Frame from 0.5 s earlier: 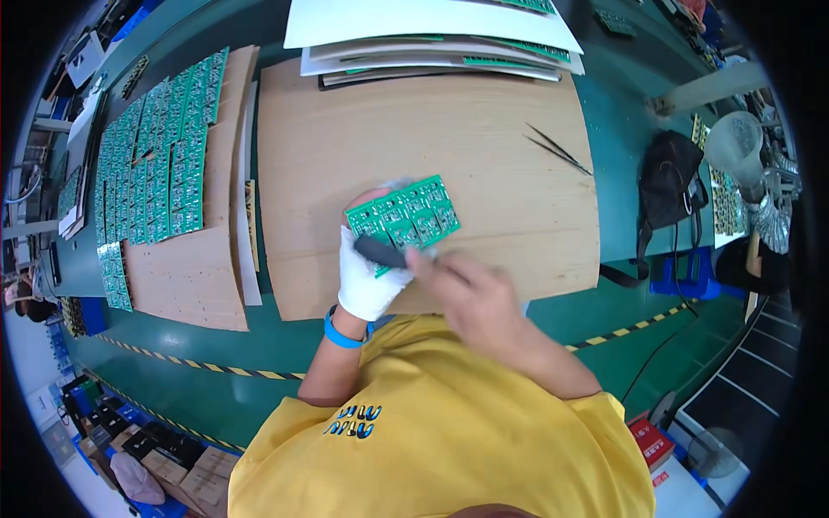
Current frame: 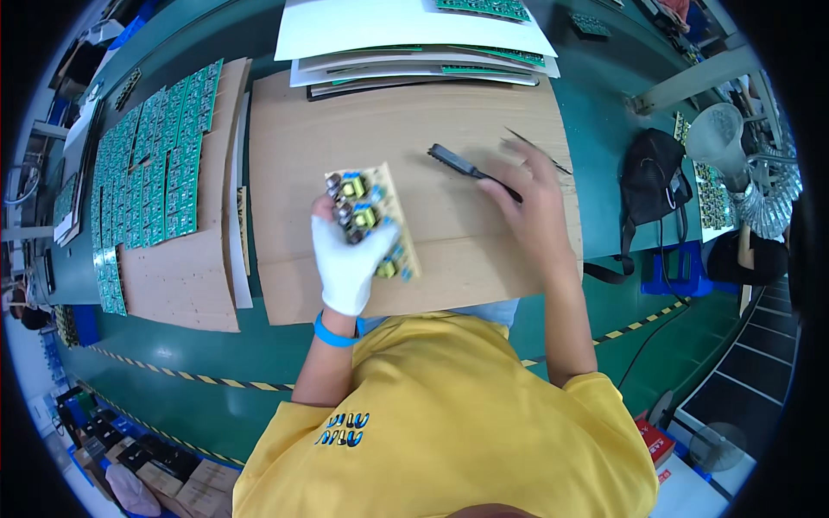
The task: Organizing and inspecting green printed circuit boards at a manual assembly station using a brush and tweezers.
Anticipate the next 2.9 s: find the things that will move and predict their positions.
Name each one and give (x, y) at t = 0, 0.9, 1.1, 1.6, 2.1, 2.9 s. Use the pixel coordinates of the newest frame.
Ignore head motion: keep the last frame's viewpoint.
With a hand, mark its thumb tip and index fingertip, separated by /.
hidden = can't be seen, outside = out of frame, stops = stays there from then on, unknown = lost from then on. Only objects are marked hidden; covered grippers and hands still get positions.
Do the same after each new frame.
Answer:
green circuit board panel with yellow components: (372, 221) (414, 189) (484, 140) (481, 142) (494, 34) (489, 27)
left hand: (398, 231)/(352, 201) (367, 172)/(393, 162) (457, 118)/(450, 109) (457, 115)/(449, 119) (325, 29)/(339, 63) (291, 14)/(269, 34)
right hand: (506, 179)/(499, 165) (495, 182)/(485, 160) (516, 150)/(467, 136) (522, 142)/(467, 134) (507, 58)/(504, 29) (500, 45)/(497, 19)

